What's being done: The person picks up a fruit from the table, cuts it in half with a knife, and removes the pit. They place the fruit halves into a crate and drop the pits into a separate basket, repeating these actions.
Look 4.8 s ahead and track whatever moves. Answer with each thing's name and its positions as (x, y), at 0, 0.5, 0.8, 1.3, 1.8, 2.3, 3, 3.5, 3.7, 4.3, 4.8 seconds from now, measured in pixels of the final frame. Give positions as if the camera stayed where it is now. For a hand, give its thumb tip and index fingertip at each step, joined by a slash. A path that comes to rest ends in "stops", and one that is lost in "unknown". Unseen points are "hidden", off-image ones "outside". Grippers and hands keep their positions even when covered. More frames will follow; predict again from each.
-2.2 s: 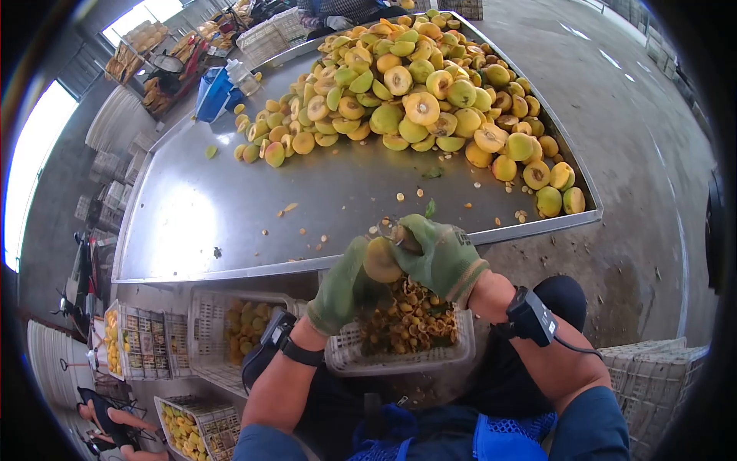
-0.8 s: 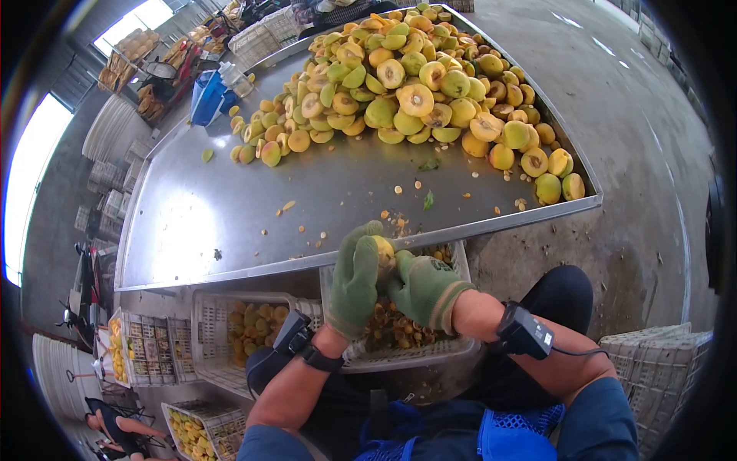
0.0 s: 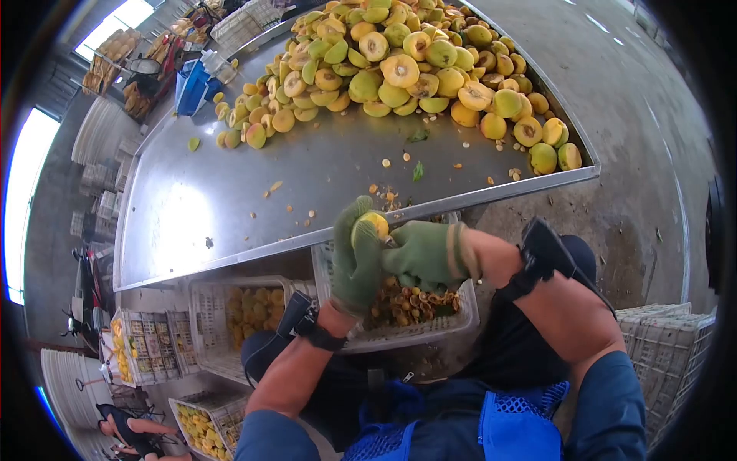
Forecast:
metal pitting knife: (389, 242) (395, 250) (394, 258) (392, 290) (407, 303) (420, 314) (409, 252) (345, 205) (363, 231) hidden hidden
yellow-green peach half: (373, 227) (380, 233) (381, 245) (385, 269) (297, 299) hidden hidden hidden hidden hidden hidden
orange-yellow peach half: (282, 121) (282, 121) (282, 121) (282, 121) (282, 121) (282, 121) (293, 141) (315, 202) (334, 217) (351, 224) (349, 226)
left hand: (363, 224)/(367, 204) (372, 234)/(376, 210) (374, 246)/(384, 217) (364, 266)/(387, 233) (270, 281)/(302, 271) (229, 241)/(233, 252) (299, 131)/(284, 128) (300, 203)/(308, 167) (299, 201)/(331, 180) (328, 210)/(347, 204) (326, 210)/(340, 202)
right hand: (390, 265)/(396, 271) (390, 274)/(401, 284) (391, 277)/(400, 295) (385, 311)/(400, 333) (393, 337)/(420, 331) (413, 347)/(428, 320) (404, 270)/(416, 264) (339, 219)/(356, 214) (356, 242)/(371, 228) (374, 237)/(381, 226) (375, 243)/(376, 233)

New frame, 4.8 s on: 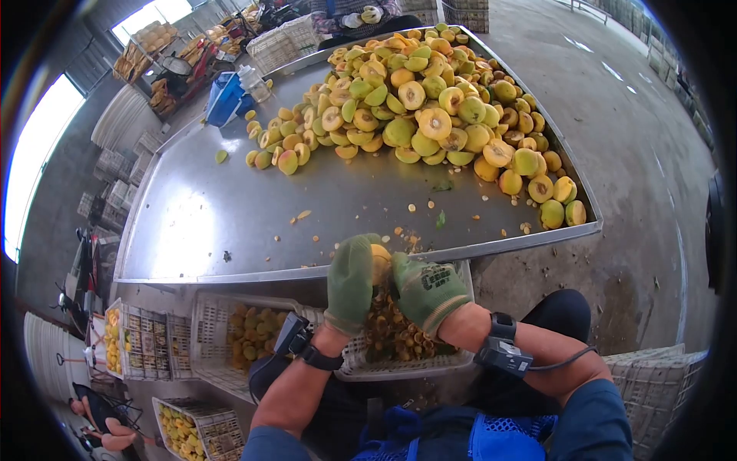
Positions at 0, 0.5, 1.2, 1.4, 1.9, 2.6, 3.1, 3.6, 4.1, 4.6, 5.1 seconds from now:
orange-yellow peach half: (379, 263) (382, 262) (377, 264) (380, 273) stops
left hand: (362, 247)/(373, 240) (366, 246)/(374, 243) (367, 266)/(363, 243) (387, 270)/(389, 251) (364, 256)/(378, 250) (376, 274)/(374, 247) (389, 273)/(389, 252) (395, 267)/(389, 255) (395, 268)/(385, 254) (404, 275)/(387, 250) (398, 272)/(393, 257)
right hand: (401, 280)/(402, 272) (403, 282)/(404, 274) (384, 298)/(386, 289) (401, 286)/(401, 276) (391, 304)/(395, 287) (398, 312)/(401, 323) (394, 303)/(392, 291) (396, 305)/(388, 295) (392, 306)/(384, 302) (386, 303)/(383, 296) (402, 296)/(401, 288)

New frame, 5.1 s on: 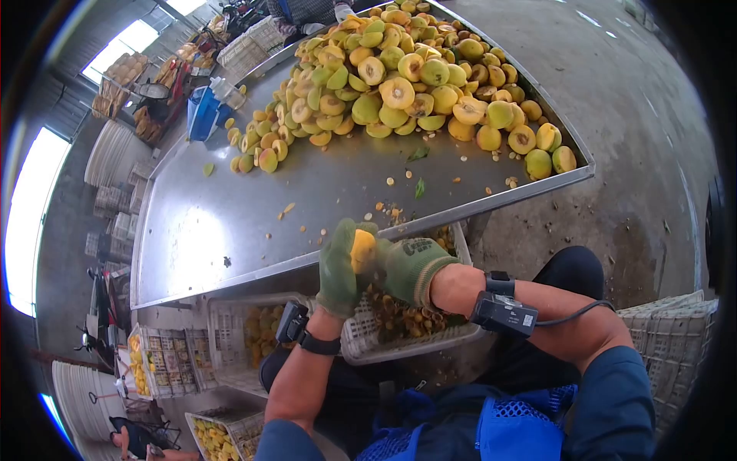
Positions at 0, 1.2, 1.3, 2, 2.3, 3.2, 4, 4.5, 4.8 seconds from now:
orange-yellow peach half: (363, 251) (370, 248) (371, 249) (376, 260) (381, 263) (349, 258) (368, 262) stops
left hand: (374, 247)/(368, 233) (377, 240)/(379, 235) (377, 239)/(380, 232) (357, 247)/(374, 235) (367, 250)/(383, 245) (320, 230)/(367, 235) (347, 234)/(373, 240) (348, 236)/(375, 241) (352, 238)/(374, 243)
right hand: (386, 271)/(385, 263) (391, 281)/(393, 276) (392, 284)/(393, 280) (387, 294)/(392, 286) (396, 303)/(403, 309) (389, 300)/(413, 307) (390, 279)/(398, 260) stops

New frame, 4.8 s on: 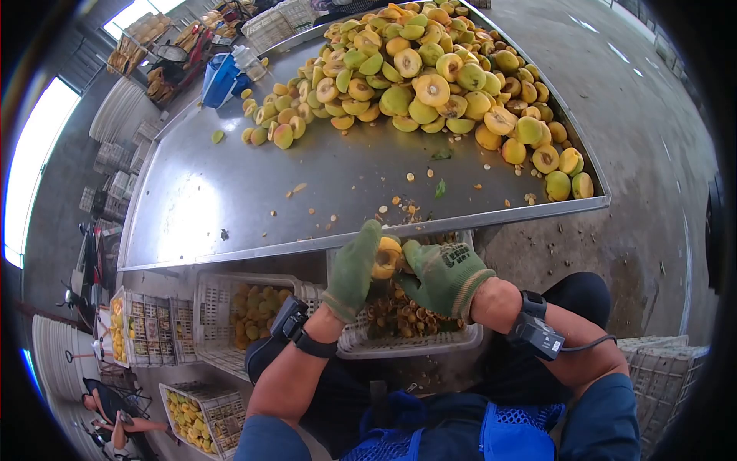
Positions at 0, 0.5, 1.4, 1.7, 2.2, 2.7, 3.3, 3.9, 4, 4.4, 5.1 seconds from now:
orange-yellow peach half: (386, 257) (393, 259) (395, 255) (396, 257) (396, 254) (395, 250) (398, 248) (397, 249) (398, 248) (401, 255) (402, 254)
left hand: (370, 229)/(390, 238) (382, 238)/(395, 243) (381, 242)/(392, 236) (376, 237)/(398, 236) (379, 244)/(390, 235) (379, 228)/(396, 222) (393, 235)/(399, 231) (381, 233)/(391, 226) (382, 236)/(389, 226) (386, 229)/(403, 232) (390, 237)/(398, 233)
right hand: (403, 279)/(411, 259) (405, 281)/(415, 265) (395, 293)/(400, 290) (411, 281)/(420, 266) (393, 285)/(400, 281) (405, 273)/(411, 264) (397, 283)/(404, 271) (396, 284)/(400, 278) (393, 286)/(396, 285) (405, 281)/(408, 265) (397, 292)/(401, 284)

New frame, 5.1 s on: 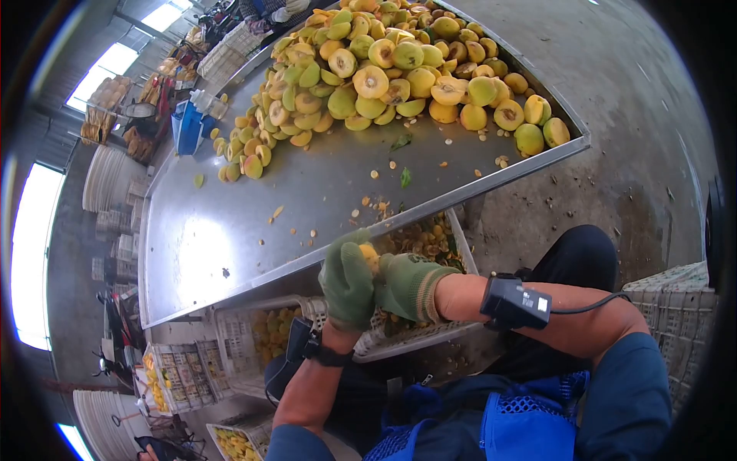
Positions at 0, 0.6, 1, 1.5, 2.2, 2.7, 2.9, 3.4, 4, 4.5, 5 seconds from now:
left hand: (348, 245)/(361, 237) (363, 256)/(363, 235) (356, 244)/(368, 232) (376, 256)/(372, 233) (355, 246)/(369, 235) (363, 261)/(365, 239) (347, 260)/(361, 238) (359, 245)/(377, 235) (355, 241)/(371, 237) (353, 238)/(370, 238) (363, 241)/(374, 238)
right hand: (375, 294)/(381, 284) (379, 299)/(382, 298) (381, 285)/(380, 277) (384, 285)/(385, 282) (383, 289)/(385, 282) (379, 294)/(390, 301) (380, 295)/(388, 301) (393, 288)/(388, 276) (385, 290)/(381, 280) (384, 287)/(382, 280) (373, 301)/(374, 297)

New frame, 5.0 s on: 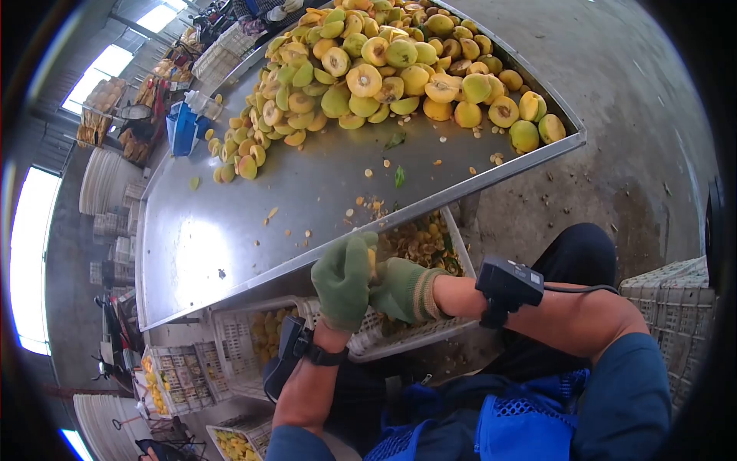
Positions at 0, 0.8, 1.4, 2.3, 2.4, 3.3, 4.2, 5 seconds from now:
metal pitting knife: hidden hidden (358, 271) (350, 276) (350, 277) (359, 284) (402, 281) (391, 298)
orange-yellow peach half: (370, 263) (363, 250) (361, 257) (355, 261) (356, 264) (354, 264) (325, 270) (324, 317)
left hand: (356, 241)/(368, 238) (360, 243)/(369, 230) (337, 240)/(365, 233) (332, 242)/(365, 237) (335, 246)/(364, 238) (323, 243)/(364, 241) (294, 242)/(337, 242) (297, 298)/(329, 295)
right hand: (368, 300)/(369, 297) (368, 292)/(374, 303) (355, 294)/(357, 309) (346, 295)/(347, 312) (345, 297)/(346, 316) (356, 308)/(370, 316) (396, 297)/(415, 280) (393, 313)/(405, 302)

